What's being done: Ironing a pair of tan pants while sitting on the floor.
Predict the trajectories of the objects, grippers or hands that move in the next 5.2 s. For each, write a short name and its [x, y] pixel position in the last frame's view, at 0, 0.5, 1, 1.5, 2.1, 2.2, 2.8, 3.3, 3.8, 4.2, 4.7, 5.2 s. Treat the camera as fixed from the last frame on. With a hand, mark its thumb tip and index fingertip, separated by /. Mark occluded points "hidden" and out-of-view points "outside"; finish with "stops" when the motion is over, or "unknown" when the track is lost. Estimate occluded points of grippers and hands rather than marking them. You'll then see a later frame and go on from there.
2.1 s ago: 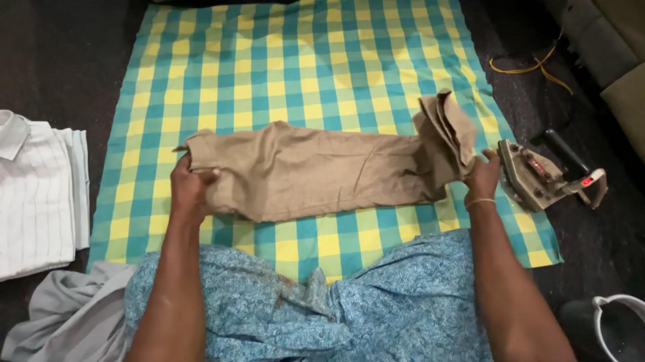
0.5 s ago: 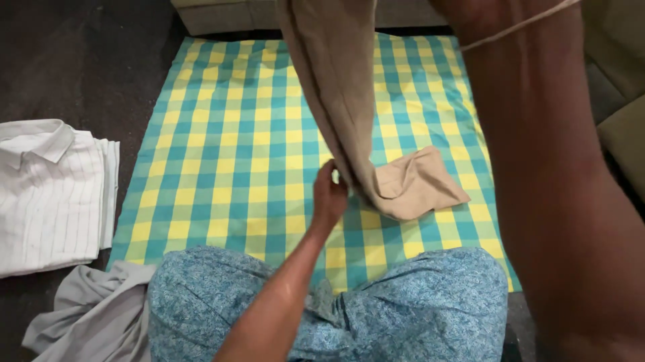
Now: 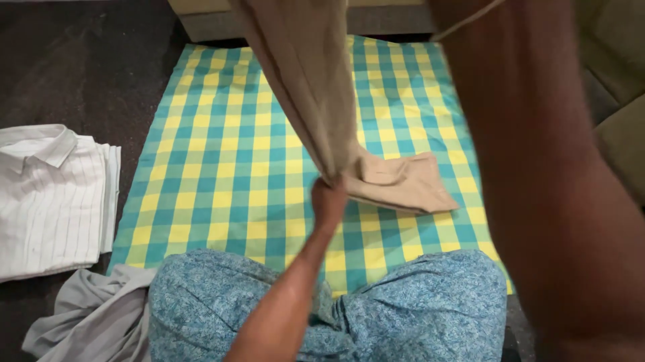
tan pants: [312, 90] [318, 62] [320, 204] [322, 216] [317, 214] [319, 213] [322, 213] [319, 212] [319, 222] [324, 205] [315, 212] [311, 214]
left hand: [338, 174]/[329, 175] [173, 95]/[184, 94] [258, 230]/[259, 228] [294, 247]/[289, 227] [284, 246]/[284, 244] [286, 242]/[283, 242] [254, 182]/[251, 186] [254, 211]/[254, 209] [259, 229]/[255, 229] [313, 203]/[303, 186] [373, 185]/[367, 172] [374, 184]/[367, 177]

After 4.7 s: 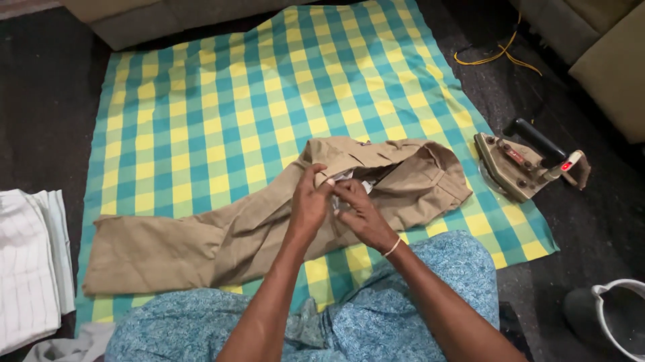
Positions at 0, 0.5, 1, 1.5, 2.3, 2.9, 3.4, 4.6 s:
tan pants: [277, 226] [273, 229] [273, 231] [261, 236] [267, 231] [265, 236] [265, 234] [261, 232]
left hand: [334, 182]/[325, 167] [333, 182]/[325, 174] [328, 179]/[324, 171] [309, 187]/[305, 174] [306, 183]/[298, 169] [324, 186]/[322, 164] [344, 190]/[339, 176] [338, 172]/[335, 161]
right hand: [338, 213]/[328, 189] [353, 172]/[355, 166] [346, 152]/[343, 142] [382, 144]/[389, 143] [415, 195]/[419, 182] [416, 172]/[410, 164] [356, 221]/[364, 184] [384, 201]/[375, 181]

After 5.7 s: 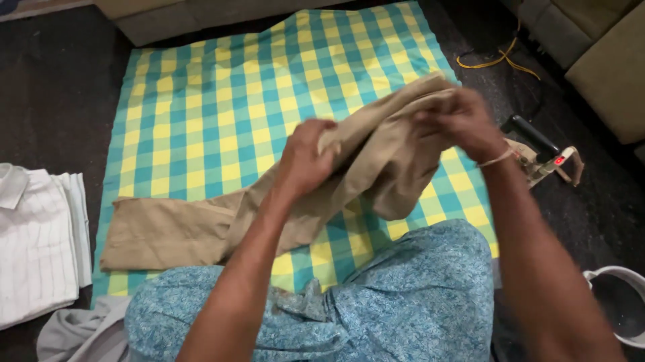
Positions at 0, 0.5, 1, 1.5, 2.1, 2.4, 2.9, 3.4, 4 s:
tan pants: [297, 201] [306, 195] [316, 188] [309, 193] [299, 198] [297, 197] [300, 199] [300, 198] [307, 197]
left hand: [330, 149]/[329, 123] [271, 194]/[270, 185] [294, 206]/[301, 198] [291, 216]/[297, 200] [271, 200]/[272, 193] [270, 204]/[272, 191] [271, 209]/[273, 200] [287, 226]/[284, 212] [285, 223]/[288, 215]
right hand: [419, 118]/[415, 101] [481, 126]/[475, 114] [490, 144]/[486, 133] [493, 173]/[490, 149] [481, 151]/[483, 151] [472, 147]/[481, 140] [469, 138]/[474, 137] [472, 168]/[478, 176] [481, 153]/[483, 157]

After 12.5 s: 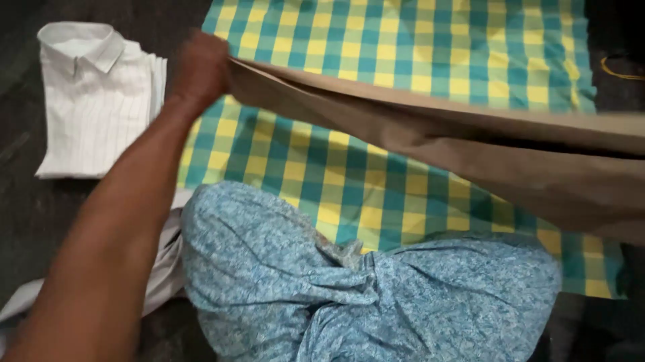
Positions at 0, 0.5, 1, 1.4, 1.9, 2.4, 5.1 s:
tan pants: [443, 131] [403, 50] [375, 141] [368, 140] [370, 145] [382, 143] [357, 139]
left hand: [219, 68]/[222, 56] outside [177, 146]/[180, 138] [181, 152]/[182, 146] [187, 148]/[184, 140] [305, 102]/[322, 98] [315, 181]/[322, 171]

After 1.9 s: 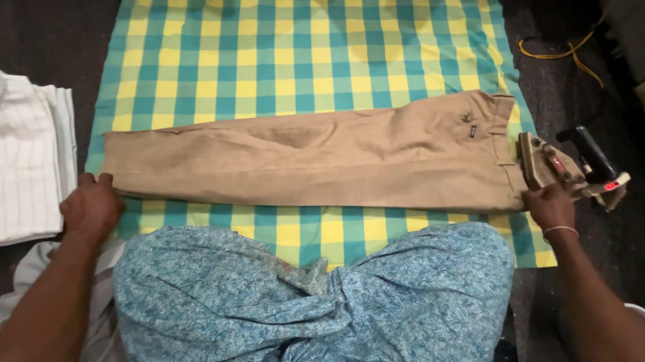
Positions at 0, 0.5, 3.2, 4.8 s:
tan pants: [328, 161] [344, 169] [313, 156] [337, 166]
left hand: [114, 195]/[109, 186] [251, 135]/[270, 128] [275, 207]/[281, 195] [130, 214]/[133, 219]
right hand: [525, 189]/[536, 198] [327, 173]/[340, 125] [532, 120]/[520, 120] [514, 176]/[512, 167]

